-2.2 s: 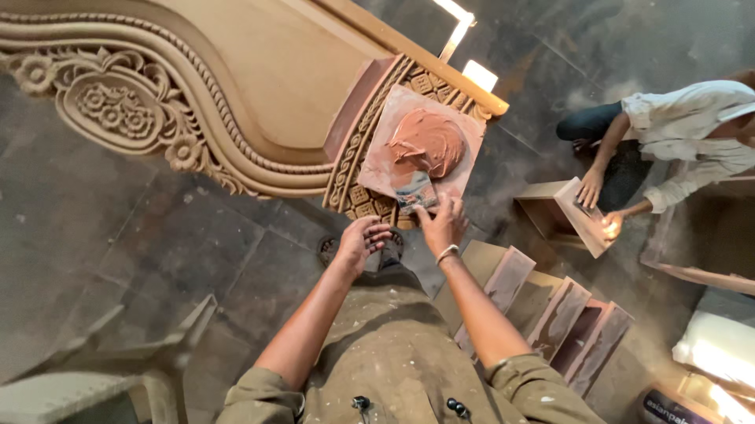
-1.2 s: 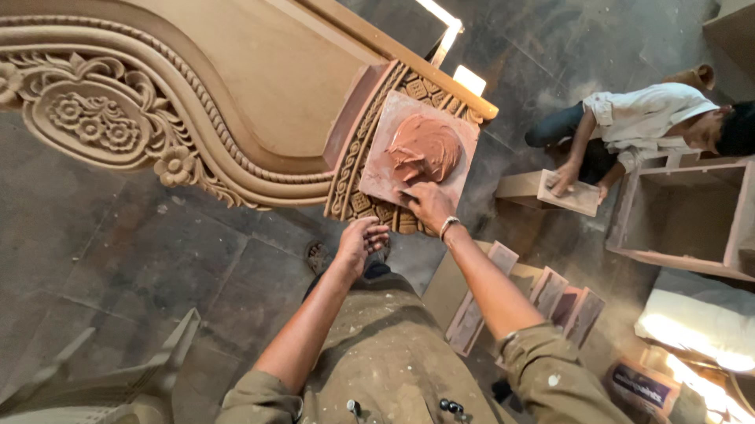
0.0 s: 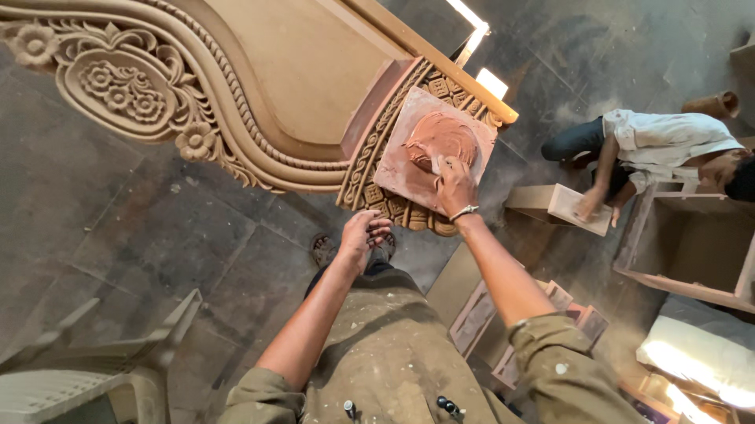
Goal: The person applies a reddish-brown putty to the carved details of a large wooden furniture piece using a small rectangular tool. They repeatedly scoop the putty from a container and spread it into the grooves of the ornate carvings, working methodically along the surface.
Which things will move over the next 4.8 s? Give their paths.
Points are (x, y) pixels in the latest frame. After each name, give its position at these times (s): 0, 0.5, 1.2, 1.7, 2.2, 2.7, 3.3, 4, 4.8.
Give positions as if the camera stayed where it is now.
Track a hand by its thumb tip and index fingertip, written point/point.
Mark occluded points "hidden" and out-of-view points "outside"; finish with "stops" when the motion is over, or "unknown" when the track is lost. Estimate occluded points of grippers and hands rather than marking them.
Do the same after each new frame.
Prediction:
small rectangular metal putty scraper: (436, 171) (432, 178) (412, 170) (414, 164) (363, 210) (335, 175) (365, 175) (370, 171) (363, 174)
left hand: (371, 212)/(378, 212) (375, 204)/(383, 203) (365, 213)/(374, 209) (395, 207)/(406, 204) (340, 224)/(344, 207) (315, 198)/(308, 171) (346, 197)/(341, 171) (351, 191)/(344, 166) (346, 199)/(339, 173)
right hand: (437, 177)/(437, 157) (419, 200)/(417, 188) (407, 194)/(422, 187) (428, 158)/(420, 159) (394, 200)/(355, 192) (395, 153)/(360, 175) (389, 85)/(379, 100) (409, 111)/(398, 119) (406, 118)/(381, 124)

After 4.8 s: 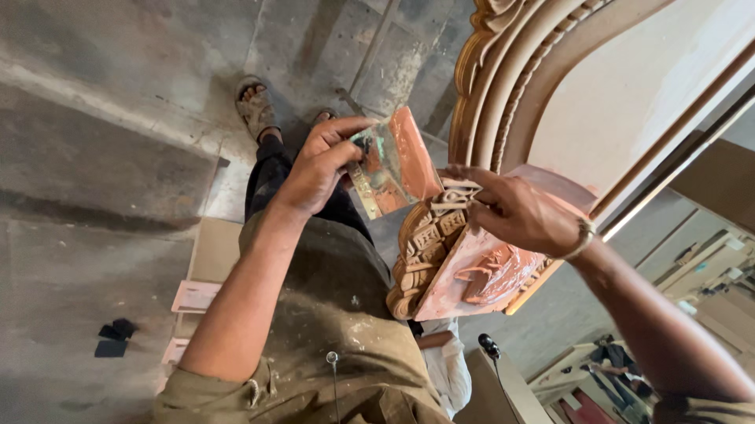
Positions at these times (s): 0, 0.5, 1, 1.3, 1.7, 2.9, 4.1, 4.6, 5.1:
small rectangular metal putty scraper: (394, 164) (393, 164) (401, 184) (392, 180) (390, 182) (399, 188) (375, 162) stops
left hand: (356, 150)/(379, 128) (355, 152)/(379, 132) (382, 165)/(403, 158) (376, 153)/(391, 157) (367, 157)/(393, 141) (377, 167)/(400, 154) (343, 144)/(366, 123) stops
right hand: (477, 209)/(451, 169) (472, 200)/(457, 168) (476, 211)/(475, 146) (478, 199)/(452, 163) (474, 218)/(461, 179) (470, 162)/(451, 144) (490, 140)/(458, 131) (490, 136)/(462, 128) (484, 131)/(458, 135)

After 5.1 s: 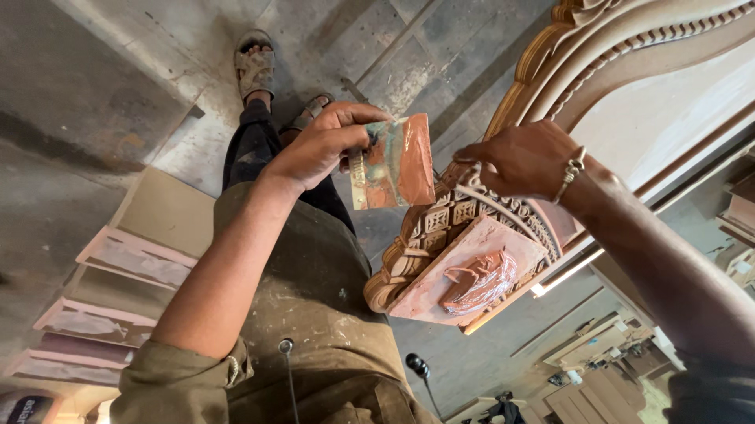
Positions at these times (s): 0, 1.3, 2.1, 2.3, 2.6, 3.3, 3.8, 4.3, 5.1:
small rectangular metal putty scraper: (392, 163) (396, 168) (393, 167) (396, 168) (393, 166) (399, 173) (429, 186) (405, 160) (421, 175)
left hand: (368, 139)/(391, 126) (374, 145)/(397, 132) (370, 145)/(395, 135) (373, 145)/(398, 134) (371, 144)/(396, 133) (378, 152)/(403, 141) (418, 158)/(438, 149) (384, 138)/(408, 125) (410, 146)/(430, 144)
right hand: (492, 159)/(463, 158) (499, 166)/(457, 155) (502, 192)/(471, 156) (482, 183)/(451, 155) (501, 170)/(465, 153) (483, 161)/(456, 149) (477, 194)/(462, 149) (502, 171)/(473, 158) (496, 160)/(470, 130)

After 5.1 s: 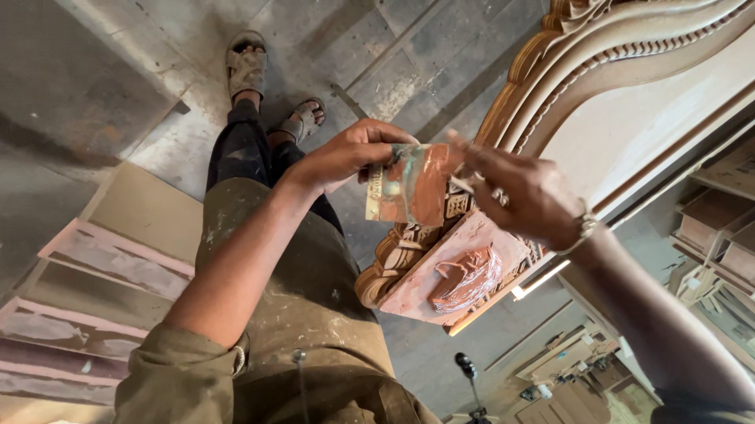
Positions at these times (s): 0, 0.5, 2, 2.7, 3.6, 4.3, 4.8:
small rectangular metal putty scraper: (408, 184) (383, 147) (374, 151) (407, 161) (397, 174) (369, 135) (370, 142)
left hand: (399, 155)/(417, 154) (356, 128)/(376, 112) (346, 133)/(370, 119) (389, 133)/(409, 127) (380, 149)/(403, 145) (336, 118)/(361, 100) (342, 120)/(363, 109)
right hand: (480, 172)/(457, 142) (488, 190)/(458, 169) (499, 167)/(466, 158) (472, 176)/(446, 149) (449, 165)/(424, 147) (473, 185)/(466, 147) (466, 196)/(450, 165)

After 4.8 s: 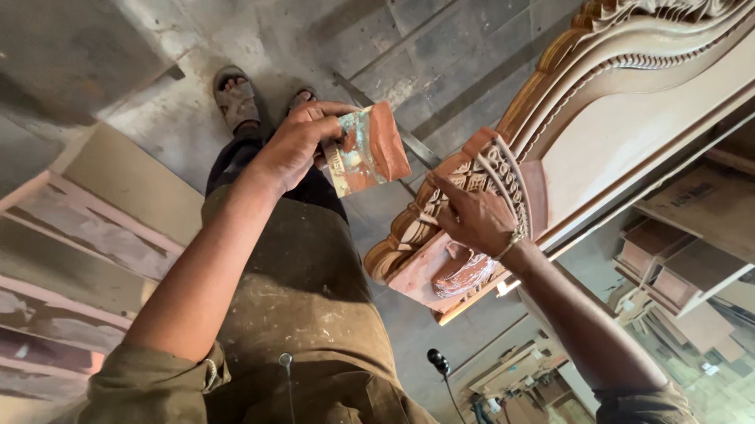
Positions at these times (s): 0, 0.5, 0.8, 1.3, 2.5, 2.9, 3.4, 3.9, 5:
small rectangular metal putty scraper: (367, 148) (370, 157) (368, 157) (371, 159) (367, 155) (365, 158) (407, 194) (375, 152) (394, 181)
left hand: (342, 124)/(362, 115) (347, 136)/(370, 126) (346, 135)/(369, 126) (350, 138)/(370, 128) (341, 135)/(359, 121) (340, 140)/(362, 129) (386, 168)/(409, 156) (358, 131)/(376, 125) (376, 158)/(399, 148)
right hand: (451, 210)/(437, 179) (455, 201)/(439, 169) (476, 200)/(460, 177) (461, 201)/(441, 179) (470, 206)/(439, 195) (462, 195)/(440, 181) (467, 195)/(431, 173) (462, 199)/(426, 175) (449, 182)/(424, 159)

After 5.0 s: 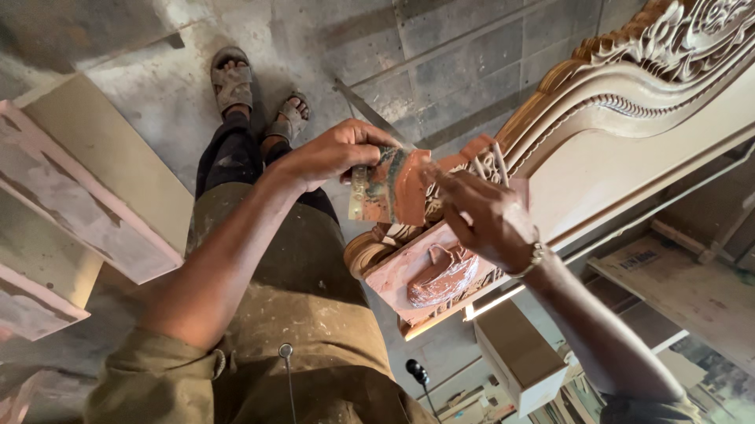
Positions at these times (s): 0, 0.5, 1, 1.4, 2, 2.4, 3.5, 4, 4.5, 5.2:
small rectangular metal putty scraper: (389, 186) (357, 142) (352, 143) (355, 145) (369, 160) (359, 151) (397, 185) (356, 149) (361, 157) (375, 181)
square board with reddish-brown putty: (433, 272) (433, 272) (433, 272) (433, 272) (433, 272) (433, 272) (433, 272) (443, 256) (451, 247) (476, 239)
left hand: (376, 161)/(397, 156) (332, 121)/(354, 117) (324, 125)/(348, 114) (328, 126)/(349, 115) (345, 136)/(363, 128) (335, 133)/(353, 121) (386, 155)/(402, 149) (325, 121)/(348, 110) (334, 132)/(354, 121) (364, 154)/(387, 151)
right hand: (445, 193)/(427, 166) (437, 207)/(415, 181) (442, 194)/(418, 179) (456, 204)/(428, 196) (457, 184)/(432, 147) (451, 189)/(417, 160) (439, 194)/(425, 152) (412, 262)/(395, 247) (386, 282)/(365, 270) (429, 197)/(405, 168)

